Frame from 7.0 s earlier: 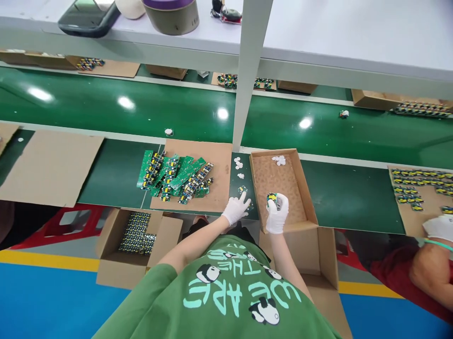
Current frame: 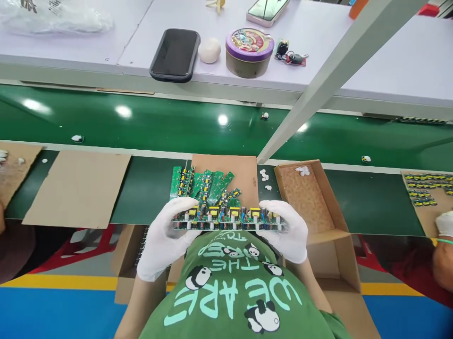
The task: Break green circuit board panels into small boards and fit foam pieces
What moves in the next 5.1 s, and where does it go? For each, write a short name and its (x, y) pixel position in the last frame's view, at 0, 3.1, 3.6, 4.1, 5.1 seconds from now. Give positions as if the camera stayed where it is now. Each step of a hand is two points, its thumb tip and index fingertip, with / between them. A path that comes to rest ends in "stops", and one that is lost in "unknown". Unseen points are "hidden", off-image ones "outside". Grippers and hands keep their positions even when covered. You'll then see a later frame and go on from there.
green circuit board panel with yellow components: (228, 218) hidden hidden (226, 201) (236, 201)

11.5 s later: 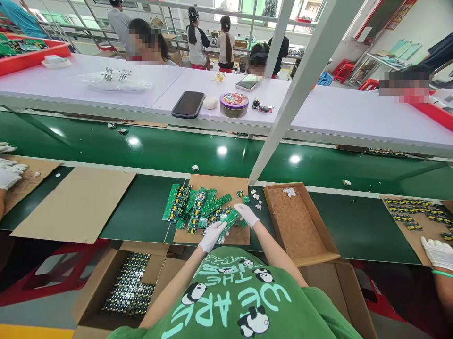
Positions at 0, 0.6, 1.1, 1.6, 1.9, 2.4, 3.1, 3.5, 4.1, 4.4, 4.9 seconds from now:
green circuit board panel with yellow components: (230, 219) (231, 220) (229, 216) (232, 216) (235, 211) hidden hidden hidden hidden hidden hidden
green circuit board panel with yellow components: (222, 202) (222, 202) (222, 202) (222, 202) (222, 202) (224, 201) (228, 206) (227, 209) (222, 215) (225, 217) (224, 219)
left hand: (228, 221)/(226, 228) (233, 223)/(231, 227) (234, 221)/(232, 220) (236, 221)/(234, 221) (237, 210)/(236, 214) (222, 210)/(220, 202) (222, 213)/(221, 204) (221, 218)/(219, 222) (219, 218)/(215, 225) (222, 220)/(215, 227) (221, 224)/(222, 226)
right hand: (235, 206)/(235, 206) (234, 209)/(233, 208) (234, 210)/(234, 202) (235, 216)/(234, 212) (241, 208)/(242, 205) (242, 211)/(244, 205) (236, 194)/(233, 197) (235, 199)/(235, 199) (237, 202)/(239, 197) (230, 215)/(229, 213) (231, 212)/(232, 208)

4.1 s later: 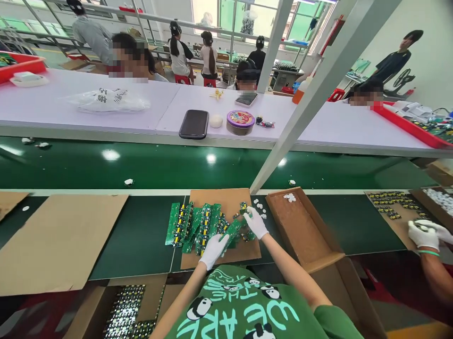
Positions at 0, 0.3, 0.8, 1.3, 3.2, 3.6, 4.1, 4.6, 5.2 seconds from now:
green circuit board panel with yellow components: (222, 225) (222, 225) (222, 225) (222, 225) (233, 230) (241, 223) hidden hidden hidden
left hand: (229, 234)/(225, 243) (232, 236)/(227, 244) (233, 240)/(233, 242) (240, 236)/(240, 233) unknown
right hand: (245, 214)/(245, 209) (239, 229)/(238, 227) (241, 226)/(240, 221) (240, 230)/(237, 225) (240, 237)/(235, 229) (244, 222)/(242, 215) (247, 229)/(249, 218) (250, 239)/(249, 232) (252, 232)/(248, 218)

